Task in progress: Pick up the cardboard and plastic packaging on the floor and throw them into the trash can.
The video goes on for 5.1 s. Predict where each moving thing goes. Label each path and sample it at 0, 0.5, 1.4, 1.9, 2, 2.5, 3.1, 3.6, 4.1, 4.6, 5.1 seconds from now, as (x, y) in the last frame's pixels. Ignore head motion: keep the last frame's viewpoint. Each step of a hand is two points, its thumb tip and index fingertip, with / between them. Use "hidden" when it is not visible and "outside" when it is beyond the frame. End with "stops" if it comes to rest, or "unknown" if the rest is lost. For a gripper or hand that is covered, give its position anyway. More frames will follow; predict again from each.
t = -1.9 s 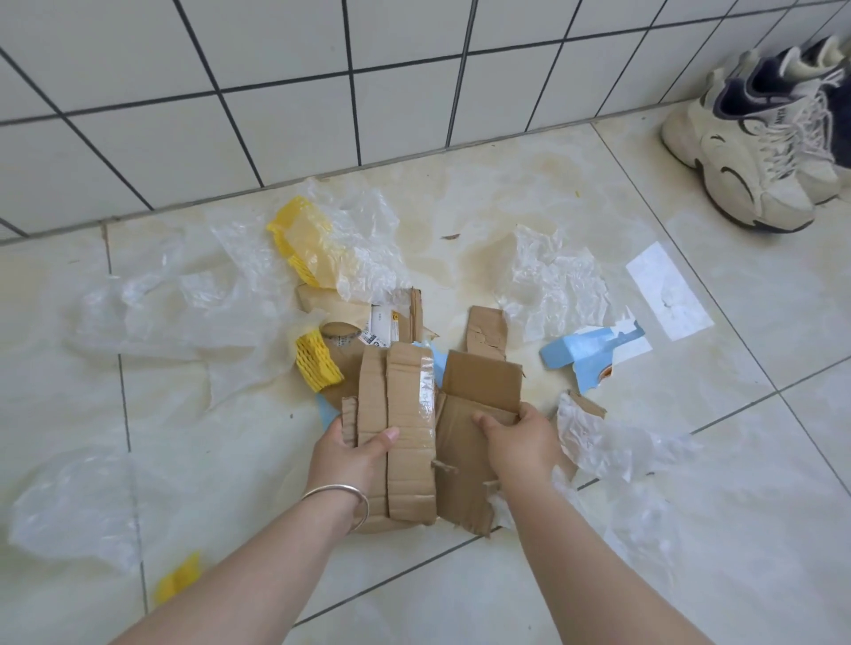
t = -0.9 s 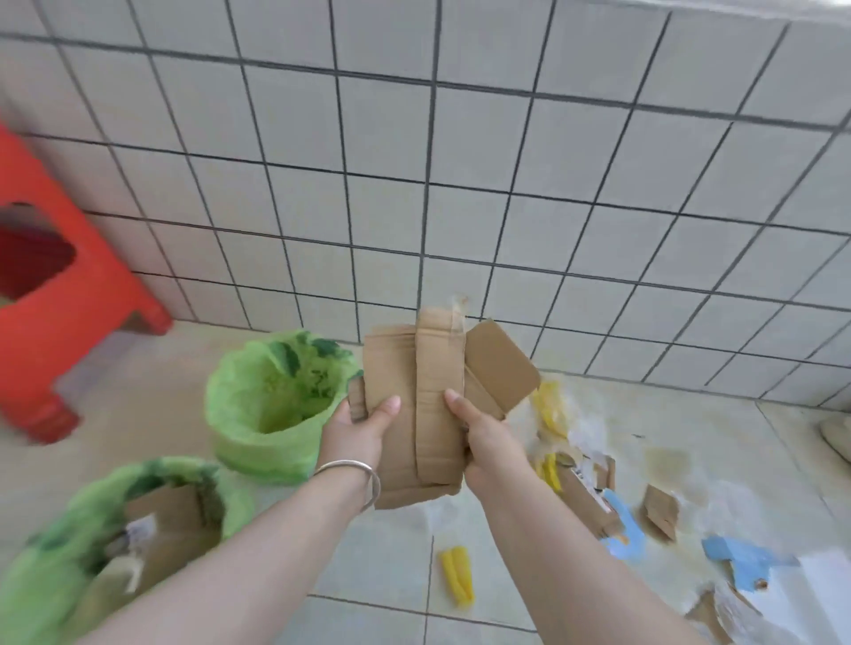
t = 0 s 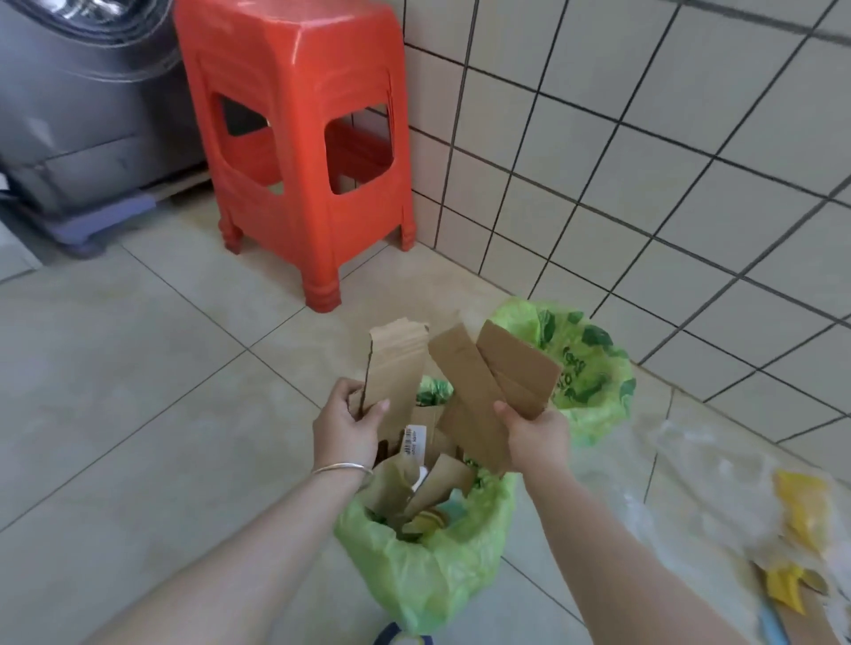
flattened brown cardboard box: (395, 376) (395, 402) (411, 449) (408, 450) (419, 449) hidden hidden hidden hidden hidden hidden
brown cardboard piece with flap: (492, 388) (449, 410) (446, 455) (446, 457) (451, 450) hidden hidden hidden hidden hidden hidden
left hand: (386, 399)/(371, 393) (386, 439)/(376, 432) (388, 477)/(390, 460) (394, 476)/(390, 456) (407, 469)/(388, 439) (665, 511)/(690, 511) outside outside outside outside outside
right hand: (498, 402)/(505, 396) (452, 416)/(462, 412) (464, 464)/(462, 461) (463, 480)/(459, 476) (461, 474)/(462, 472) (681, 498)/(652, 513) outside outside outside outside outside

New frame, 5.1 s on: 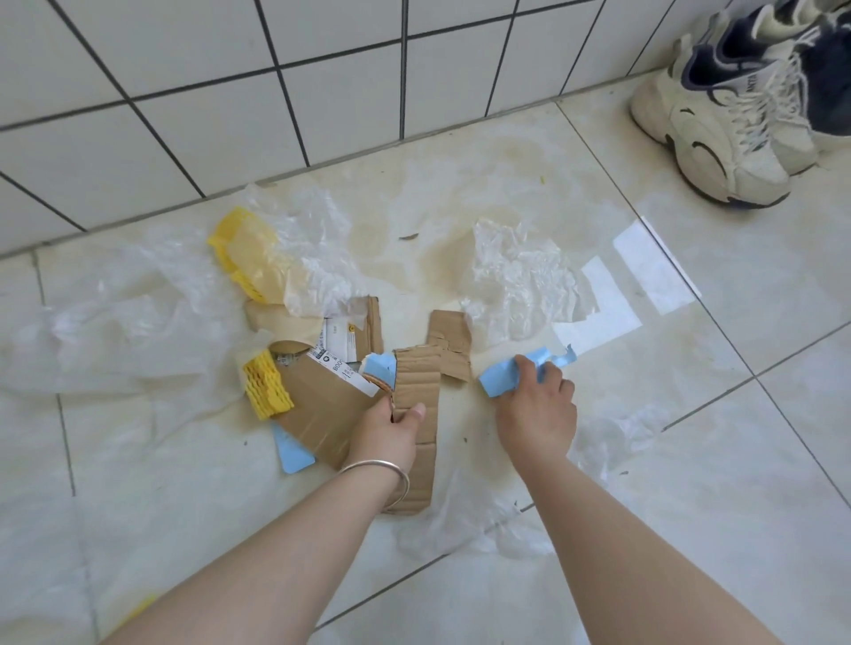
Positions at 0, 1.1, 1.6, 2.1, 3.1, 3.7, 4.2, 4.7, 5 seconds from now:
long creased cardboard strip: (414, 426) (315, 417) (215, 453) (65, 626) hidden hidden outside hidden hidden
notched blue and white carton piece: (519, 371) (413, 360) (398, 326) (233, 501) hidden hidden outside hidden hidden
small brown cardboard scrap: (449, 342) (453, 309) (436, 225) (336, 320) hidden hidden outside hidden hidden
wide cardboard piece with label strip: (323, 403) (342, 394) (290, 440) outside hidden hidden hidden hidden hidden
yellow mesh sleeve: (266, 384) (241, 391) (199, 327) (111, 422) stops
left hand: (418, 401)/(419, 410) (299, 386)/(299, 391) (224, 385)/(222, 383) (119, 498)/(49, 365) unknown
right hand: (521, 394)/(521, 359) (417, 340)/(436, 313) (401, 284)/(438, 176) (227, 428)/(272, 413) unknown

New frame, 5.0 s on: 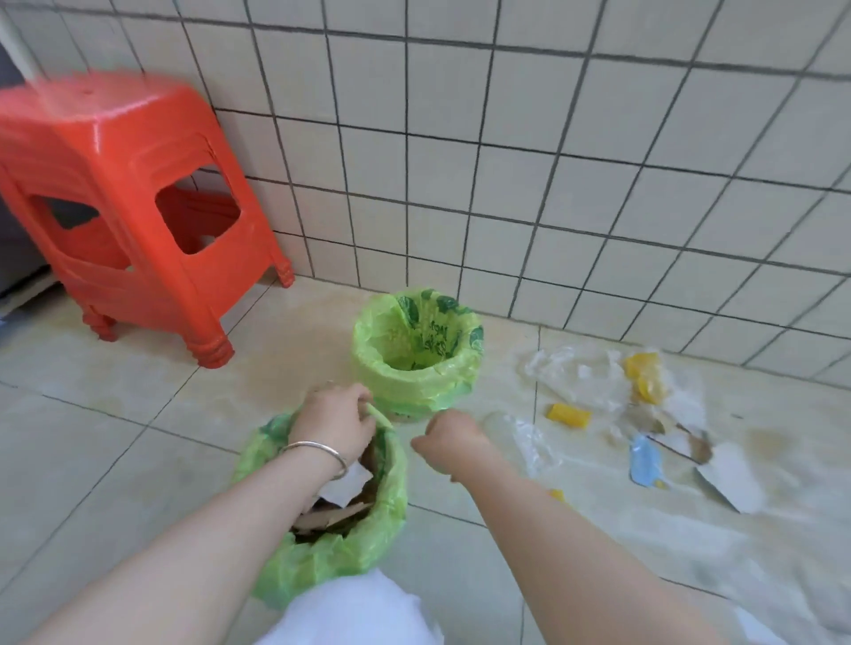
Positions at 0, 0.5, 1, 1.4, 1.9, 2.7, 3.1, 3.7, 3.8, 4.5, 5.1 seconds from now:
flat light blue carton piece: (645, 461) (645, 461) (645, 461) (645, 461) (645, 461) (645, 461) (645, 461) (634, 467) (631, 466) (618, 468) (697, 469)
cardboard piece with barcode label: (682, 443) (682, 443) (682, 443) (682, 443) (658, 441) (656, 452) (671, 447) (588, 442) (578, 444) (586, 460) (635, 468)
tan paper piece: (652, 420) (652, 420) (652, 420) (652, 420) (652, 420) (626, 403) (615, 404) hidden hidden hidden hidden
left hand: (369, 412)/(371, 391) (629, 439)/(622, 428) (645, 451)/(640, 441) (661, 448)/(664, 439) (637, 405)/(616, 396) (640, 401)/(615, 402) (627, 401)/(618, 406) (599, 440)/(594, 431) (590, 439)/(584, 433) (598, 455)/(592, 449) (645, 463)/(643, 455)
right hand: (420, 439)/(434, 453) (675, 486)/(672, 502) (680, 465)/(675, 462) (700, 452)/(690, 438) (690, 420)/(701, 411) (664, 434)/(678, 441) (688, 433)/(684, 438) (648, 473)/(663, 464) (637, 474)/(660, 456) (641, 474)/(642, 472) (710, 474)/(712, 484)

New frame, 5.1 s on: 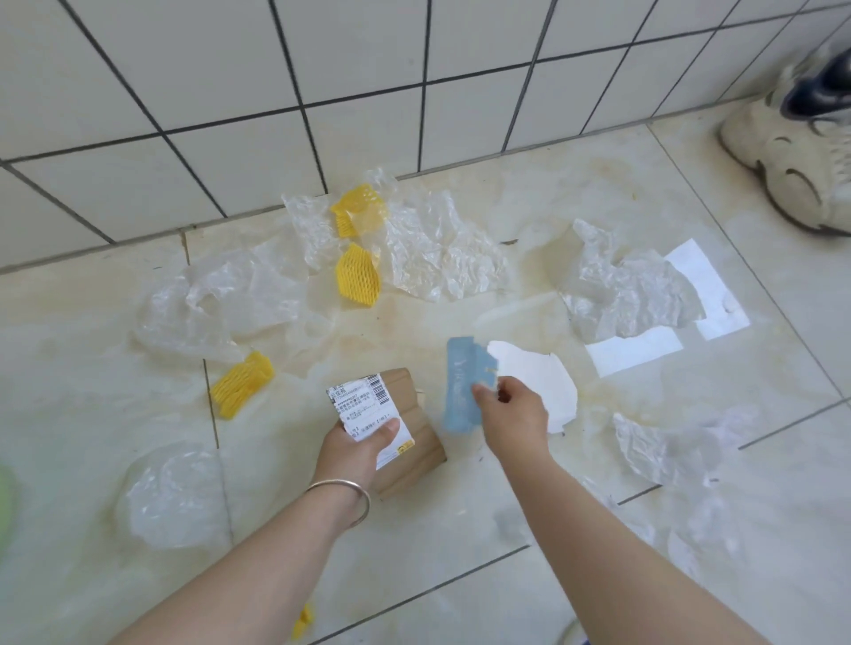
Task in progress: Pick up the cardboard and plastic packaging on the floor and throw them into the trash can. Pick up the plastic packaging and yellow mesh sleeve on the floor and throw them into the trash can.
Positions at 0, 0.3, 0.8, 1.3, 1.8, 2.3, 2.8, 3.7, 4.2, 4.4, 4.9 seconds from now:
rounded blue and white carton piece: (543, 383) (543, 383) (531, 354) outside hidden hidden hidden hidden hidden hidden hidden
flat light blue carton piece: (467, 384) (537, 381) (511, 379) hidden hidden hidden hidden hidden hidden hidden hidden
cardboard piece with barcode label: (388, 428) (479, 403) (464, 375) (138, 391) hidden hidden outside outside hidden hidden hidden
left hand: (394, 423)/(389, 409) (476, 399)/(480, 388) (464, 367)/(464, 359) (135, 378)/(145, 363) unknown
right hand: (483, 385)/(488, 405) (555, 376)/(558, 376) (507, 379)/(524, 360) (238, 346)/(205, 368) unknown

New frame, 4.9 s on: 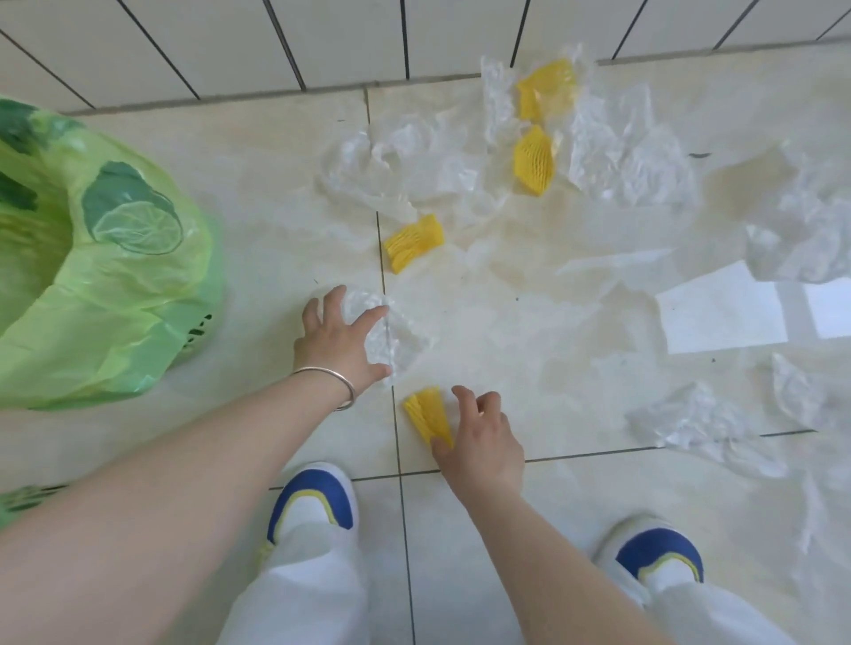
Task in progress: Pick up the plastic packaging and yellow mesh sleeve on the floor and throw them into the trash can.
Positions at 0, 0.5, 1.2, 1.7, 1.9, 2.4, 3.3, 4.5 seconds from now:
yellow mesh sleeve: (428, 416) (411, 405) (437, 218) (424, 238) (423, 241) (425, 246) outside (166, 313)
yellow mesh sleeve: (414, 242) (414, 242) (411, 216) (415, 232) (413, 241) (416, 245) outside hidden
round clear plastic wrapper: (386, 332) (405, 360) (423, 202) hidden hidden hidden hidden hidden
large clear plastic bag: (412, 170) (412, 170) (412, 170) (425, 186) (428, 197) (434, 178) outside hidden
left hand: (390, 365)/(381, 302) (377, 365)/(377, 355) (424, 229)/(391, 178) (418, 247)/(403, 225) (416, 249)/(402, 243) (422, 265)/(401, 262) outside (137, 291)/(144, 289)
right hand: (441, 434)/(455, 385) (439, 421)/(423, 391) (437, 215)/(432, 214) (439, 233)/(424, 226) (435, 242)/(422, 233) (435, 247)/(419, 225) outside (121, 276)/(147, 289)

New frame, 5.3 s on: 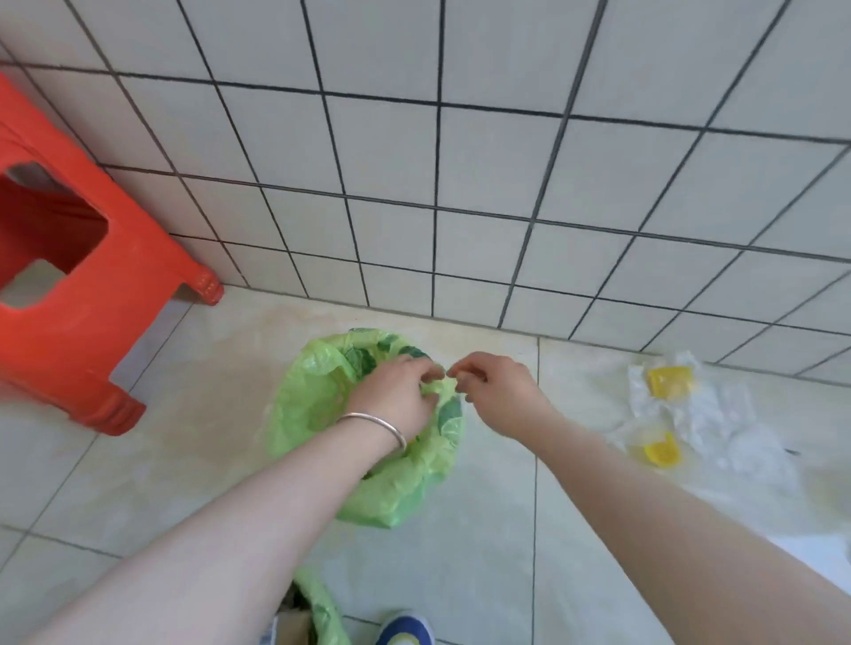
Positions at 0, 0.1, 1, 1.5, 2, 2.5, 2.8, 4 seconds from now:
crumpled clear plastic wrapper: hidden hidden outside outside outside outside outside (706, 471)
left hand: (435, 392)/(443, 371) (510, 407)/(507, 392) outside outside outside outside outside (700, 465)/(690, 451)
right hand: (462, 375)/(444, 380) (511, 384)/(513, 391) outside outside outside outside outside (719, 482)/(724, 475)

